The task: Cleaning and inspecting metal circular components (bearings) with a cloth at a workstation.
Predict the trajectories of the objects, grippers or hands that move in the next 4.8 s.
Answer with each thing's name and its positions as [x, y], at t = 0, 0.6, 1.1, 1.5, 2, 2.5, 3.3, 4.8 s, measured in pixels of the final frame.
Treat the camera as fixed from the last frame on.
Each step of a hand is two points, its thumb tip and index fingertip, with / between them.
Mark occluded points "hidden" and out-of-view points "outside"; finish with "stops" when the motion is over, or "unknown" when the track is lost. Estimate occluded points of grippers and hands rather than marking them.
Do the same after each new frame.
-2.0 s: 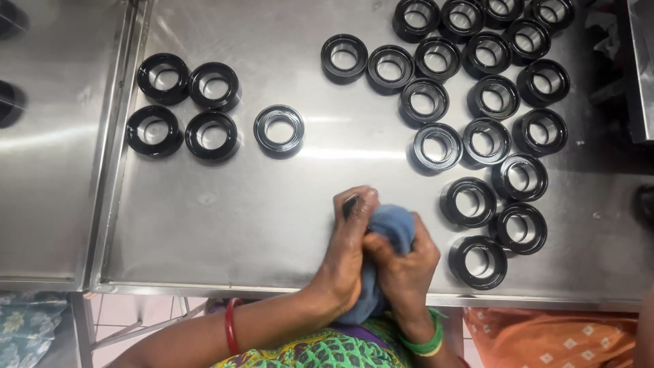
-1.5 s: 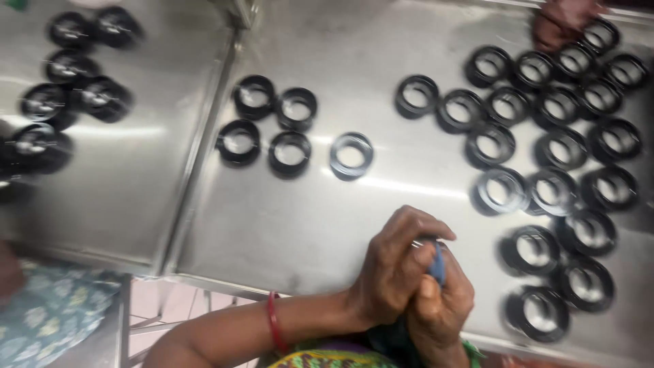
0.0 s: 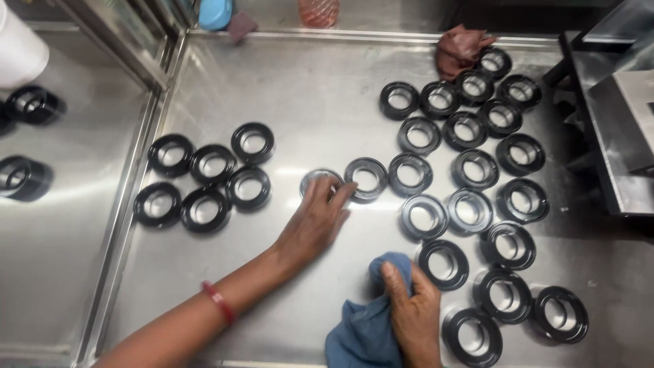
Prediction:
blue cloth: [368, 322] [339, 310] [345, 345] [345, 345] [347, 338] [353, 332] [331, 340] [370, 341]
black metal bearing ring: [321, 186] [301, 271] [302, 324] [339, 303] [335, 277] [263, 169] stops
black metal bearing ring: [365, 179] [365, 179] [365, 179] [365, 179] [365, 179] [350, 198] [276, 317] [233, 237]
left hand: [350, 215]/[350, 188] [298, 231]/[308, 260] [321, 275]/[340, 287] [345, 246]/[352, 257] [336, 229]/[364, 240] [350, 227]/[350, 203] [301, 245]/[318, 277] [346, 225]/[353, 212]
right hand: [385, 269]/[381, 268] [333, 288]/[341, 277] [358, 267]/[346, 278] [388, 257]/[361, 277] [332, 311]/[355, 294] [353, 285]/[371, 282] [331, 287]/[325, 285] [415, 297]/[420, 288]

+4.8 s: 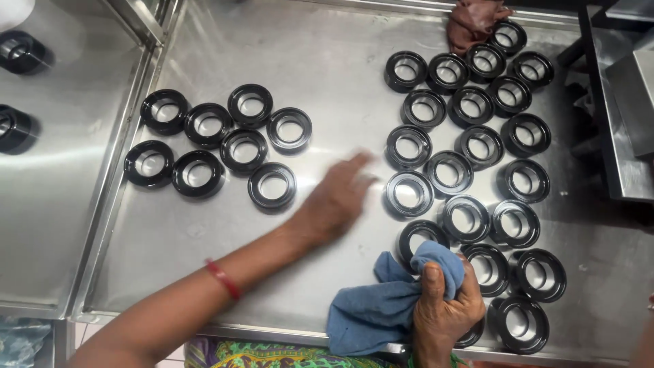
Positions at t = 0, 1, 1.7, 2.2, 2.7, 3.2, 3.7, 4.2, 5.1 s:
blue cloth: [383, 302] [377, 300] [350, 294] [341, 309] [340, 272] [345, 260] [324, 307] [434, 340] [327, 285]
black metal bearing ring: [409, 193] [318, 263] [331, 234] [340, 250] [333, 243] [335, 235] [325, 265] [219, 221] [219, 221]
black metal bearing ring: [422, 242] [422, 242] [422, 242] [422, 242] [422, 242] [422, 242] [422, 242] [422, 242] [313, 224]
left hand: [363, 194]/[371, 181] [333, 303]/[324, 278] [331, 210]/[351, 232] [314, 203]/[339, 218] [318, 207]/[362, 219] [323, 217]/[362, 205] [321, 254]/[346, 217] [344, 271]/[357, 252] [304, 184]/[313, 210]
right hand: [429, 263]/[433, 255] [435, 244]/[438, 237] [350, 269]/[349, 249] [391, 242]/[364, 249] [327, 264]/[340, 247] [334, 253]/[343, 241] [332, 257]/[348, 238] [453, 287]/[455, 281] [350, 289]/[346, 262]

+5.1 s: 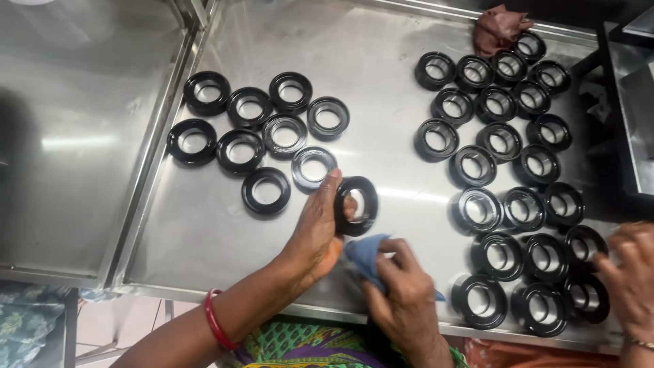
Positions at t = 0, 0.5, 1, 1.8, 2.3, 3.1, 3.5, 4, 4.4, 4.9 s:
blue cloth: [373, 261] [379, 275] [384, 293] [366, 291] [319, 182] stops
black metal bearing ring: [290, 92] [290, 92] [290, 92] [290, 92] [290, 92] [290, 92] [290, 92] [290, 92] [290, 92] [235, 80]
black metal bearing ring: [327, 118] [327, 118] [327, 118] [327, 118] [325, 134] [350, 147] [200, 47] [124, 38] stops
black metal bearing ring: [314, 169] [314, 169] [314, 169] [314, 169] [311, 186] [355, 165] [190, 85] [135, 77] stops
black metal bearing ring: [266, 191] [266, 191] [266, 191] [266, 191] [266, 191] [267, 194] [262, 190] [189, 195] [72, 164] [6, 130]
black metal bearing ring: [356, 205] [378, 212] [394, 247] [355, 229] [230, 230] [236, 235] [247, 240] [158, 220] [13, 152] outside
black metal bearing ring: [206, 93] [206, 93] [206, 93] [206, 93] [206, 93] [206, 93] [206, 93] [206, 93] [206, 93] [194, 102]
black metal bearing ring: [249, 108] [249, 108] [249, 108] [249, 108] [249, 108] [249, 108] [249, 108] [249, 108] [249, 108] [232, 129]
black metal bearing ring: [192, 141] [192, 141] [192, 141] [192, 141] [192, 141] [192, 141] [192, 141] [192, 141] [192, 141] [174, 151]
black metal bearing ring: [240, 150] [240, 150] [240, 150] [240, 150] [240, 150] [244, 179] [238, 200] [247, 175] [74, 132] [59, 87]
black metal bearing ring: [284, 135] [284, 135] [284, 135] [284, 135] [284, 135] [309, 119] [131, 61] [57, 66] stops
left hand: [335, 170]/[342, 196] [364, 192]/[375, 215] [372, 197]/[387, 219] [375, 226]/[374, 187] [271, 251]/[258, 212] [260, 209]/[280, 209] [269, 234]/[278, 207] [205, 212]/[220, 179] [67, 158]/[48, 131] [215, 187]/[199, 160]
right hand: [375, 272]/[372, 247] [380, 254]/[380, 241] [434, 233]/[391, 238] [413, 203]/[381, 219] [340, 186]/[321, 152] [354, 154]/[341, 130] [190, 87]/[158, 66] [139, 79]/[97, 48] [250, 112]/[245, 78] [239, 118]/[215, 106]

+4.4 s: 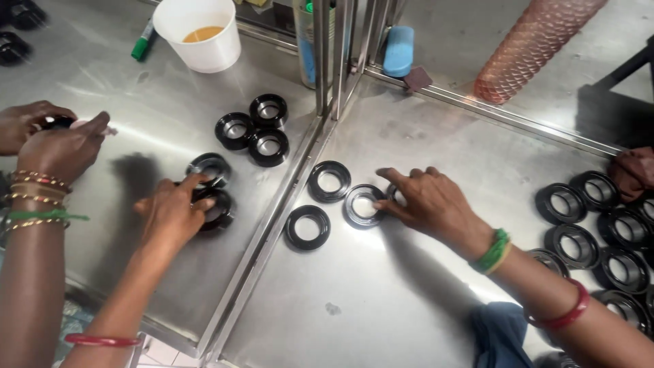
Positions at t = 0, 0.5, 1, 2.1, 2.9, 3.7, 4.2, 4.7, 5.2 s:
blue cloth: [499, 335] [499, 335] [499, 335] [499, 335] outside outside outside outside [471, 352]
black metal bearing ring: [403, 194] [379, 177] [353, 193] hidden hidden hidden hidden hidden hidden
black metal bearing ring: [213, 210] [186, 178] [186, 178] [186, 178] hidden hidden hidden hidden hidden
black metal bearing ring: [184, 196] [143, 169] [143, 169] hidden hidden hidden hidden hidden hidden
black metal bearing ring: [365, 205] [360, 218] [356, 221] hidden hidden hidden hidden hidden hidden
black metal bearing ring: [307, 227] [311, 231] [262, 239] hidden hidden hidden hidden hidden hidden
black metal bearing ring: [208, 171] [209, 131] [209, 131] [209, 131] hidden hidden hidden hidden hidden
black metal bearing ring: outside outside outside outside outside [558, 303] [458, 247] [429, 254] [429, 254]
black metal bearing ring: hidden hidden hidden hidden outside [585, 279] [468, 231] stops
black metal bearing ring: hidden hidden hidden hidden outside outside [530, 249] stops
black metal bearing ring: hidden hidden hidden hidden outside outside [530, 281] [504, 283] [504, 283]
black metal bearing ring: hidden hidden hidden hidden outside [614, 358] [459, 288] stops
black metal bearing ring: hidden hidden hidden hidden outside outside [494, 330] [471, 330] hidden
black metal bearing ring: hidden hidden hidden hidden hidden hidden [411, 274] [372, 271] [415, 312]
left hand: [210, 203]/[205, 178] [326, 267]/[320, 239] [249, 228]/[270, 240] [375, 215]/[372, 187] outside outside [463, 230]/[463, 215] [391, 301]/[374, 283] [394, 272]/[408, 305]
right hand: [378, 205]/[381, 174] [361, 205]/[343, 189] [350, 213]/[332, 189] [519, 262]/[536, 260] outside outside [519, 320]/[524, 306] [583, 326]/[568, 313] [431, 347]/[435, 333]

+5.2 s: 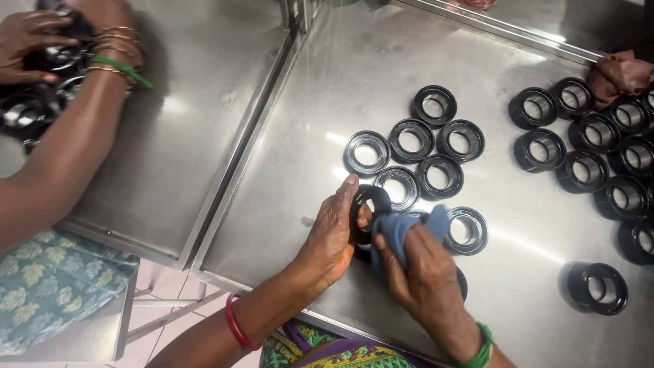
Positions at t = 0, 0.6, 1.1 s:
blue cloth: [407, 233] [389, 306] [413, 262]
black metal bearing ring: [368, 215] [424, 265] [413, 240]
left hand: [347, 179]/[361, 210] [415, 191]/[437, 206] [384, 180]/[404, 189]
right hand: [381, 243]/[385, 230] [451, 216]/[423, 223] [447, 204]/[427, 210]

